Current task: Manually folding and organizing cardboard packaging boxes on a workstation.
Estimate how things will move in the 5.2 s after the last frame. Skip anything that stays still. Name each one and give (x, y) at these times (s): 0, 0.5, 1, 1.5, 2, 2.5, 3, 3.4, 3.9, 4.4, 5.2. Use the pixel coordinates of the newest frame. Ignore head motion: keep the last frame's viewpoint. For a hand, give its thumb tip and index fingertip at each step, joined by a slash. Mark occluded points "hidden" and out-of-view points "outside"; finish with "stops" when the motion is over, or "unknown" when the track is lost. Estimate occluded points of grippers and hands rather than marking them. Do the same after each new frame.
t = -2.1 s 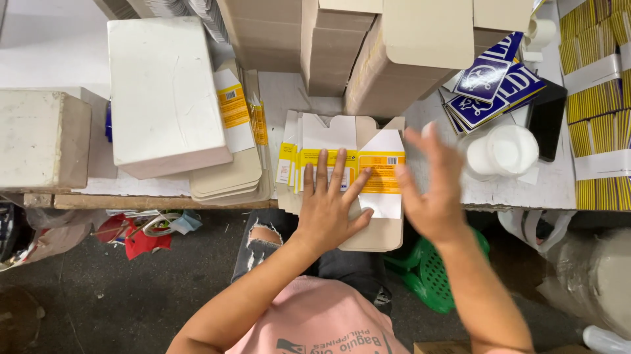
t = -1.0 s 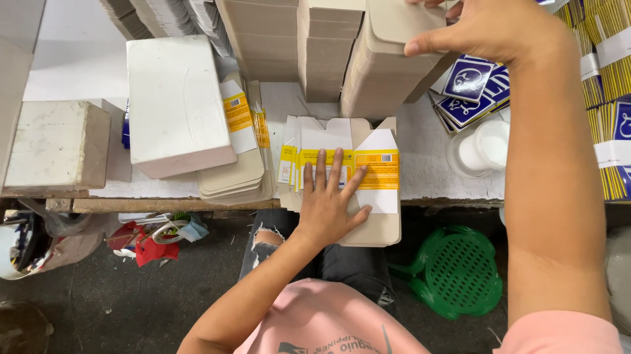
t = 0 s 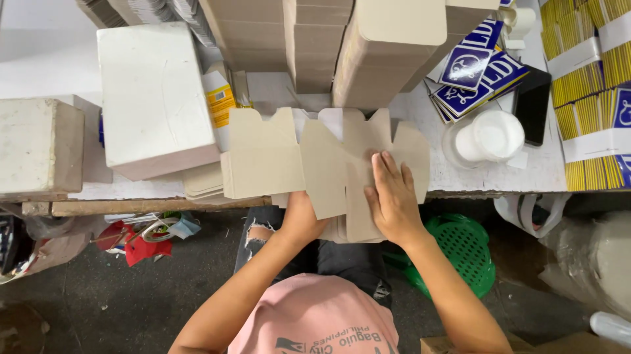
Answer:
die-cut carton blank with yellow and white print: (340, 167) (353, 173) (360, 174) (360, 173) (346, 176) (344, 176) (349, 175) (343, 174) (343, 172) (341, 185) hidden
die-cut carton blank with yellow and white print: (400, 16) (400, 16) (400, 16) (400, 16) (400, 16) (400, 16) (400, 16) (400, 16) (400, 16) (349, 68) (353, 173)
left hand: (338, 196)/(339, 182) (331, 182)/(327, 145) (332, 186)/(319, 143) (336, 189)/(325, 146) (337, 189)/(327, 147) (338, 189)/(327, 147) (337, 188)/(327, 146) (338, 188)/(327, 146) (359, 201)/(354, 160) (357, 202)/(351, 162) (336, 184)/(330, 139)
right hand: (367, 190)/(378, 155) (402, 175)/(427, 135) (465, 151)/(486, 138) (497, 161)/(498, 149) (367, 170)/(358, 154) (365, 167)/(353, 157) (450, 178)/(449, 142) (367, 188)/(377, 152) (381, 147)/(403, 102) (418, 165)/(393, 138) (369, 195)/(388, 151)

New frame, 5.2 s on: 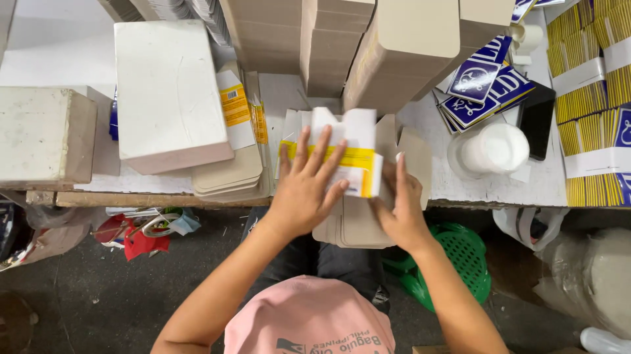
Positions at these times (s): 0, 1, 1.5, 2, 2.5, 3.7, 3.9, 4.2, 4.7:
die-cut carton blank with yellow and white print: (418, 24) (418, 24) (418, 24) (418, 24) (415, 15) (380, 170) (375, 170) (370, 174) (377, 171)
left hand: (345, 187)/(340, 142) (340, 192)/(332, 148) (337, 193)/(332, 149) (363, 211)/(360, 169) (365, 211)/(362, 167) (354, 175)/(354, 132) (351, 190)/(337, 138) (346, 185)/(338, 141) (346, 185)/(339, 143)
right hand: (375, 200)/(397, 157) (379, 203)/(360, 190) (424, 188)/(439, 150) (369, 193)/(381, 159) (423, 51)/outside (381, 189)/(412, 144) (389, 174)/(377, 148) (382, 174)/(367, 160) (386, 206)/(369, 191)

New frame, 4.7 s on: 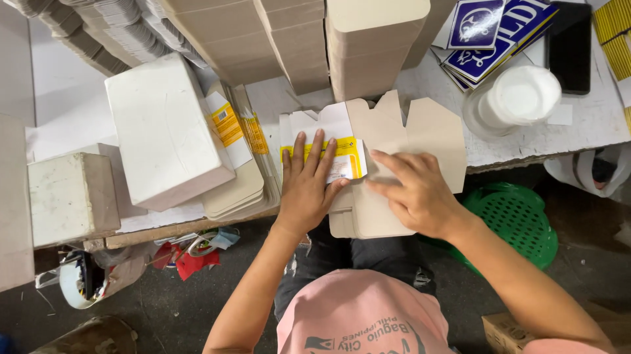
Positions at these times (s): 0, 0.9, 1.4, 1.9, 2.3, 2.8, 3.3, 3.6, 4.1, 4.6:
die-cut carton blank with yellow and white print: (363, 167) (350, 172) (346, 172) (284, 226) (284, 226) hidden hidden hidden hidden hidden
die-cut carton blank with yellow and white print: (379, 10) (379, 10) (379, 10) outside (322, 108) (342, 160) (364, 169) (365, 169) (365, 170) (355, 172)
left hand: (349, 182)/(332, 140) (349, 185)/(330, 143) (373, 200)/(353, 151) (373, 201)/(361, 156) (371, 202)/(358, 157) (356, 202)/(355, 188) (331, 177)/(319, 140) (327, 176)/(317, 140) (334, 180)/(317, 139) (344, 186)/(325, 144)
right hand: (392, 196)/(370, 184) (378, 178)/(384, 140) (375, 177)/(382, 137) (380, 32)/outside (410, 202)/(387, 191) (376, 189)/(381, 150) (438, 149)/(465, 105) (477, 128)/(504, 105) (484, 129)/(515, 99) (414, 168)/(394, 148)

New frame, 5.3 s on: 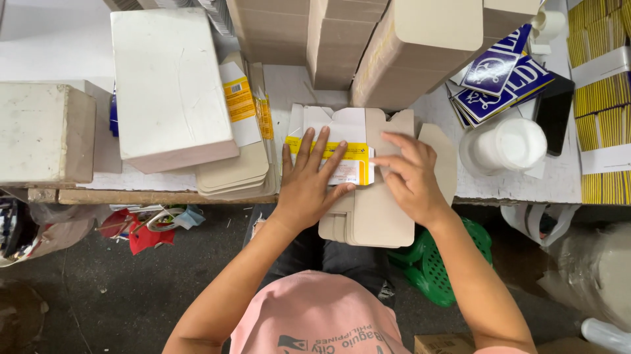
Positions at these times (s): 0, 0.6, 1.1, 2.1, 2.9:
die-cut carton blank with yellow and white print: (438, 20) (438, 20) (438, 20) (438, 20) (366, 148)
left hand: (353, 187)/(343, 141) (352, 187)/(342, 142) (352, 186)/(342, 142) (377, 202)/(377, 158) (373, 198)/(367, 173)
right hand: (389, 173)/(374, 163) (388, 173)/(372, 157) (475, 180)/(475, 143) (426, 68)/outside (425, 248)/(404, 214)

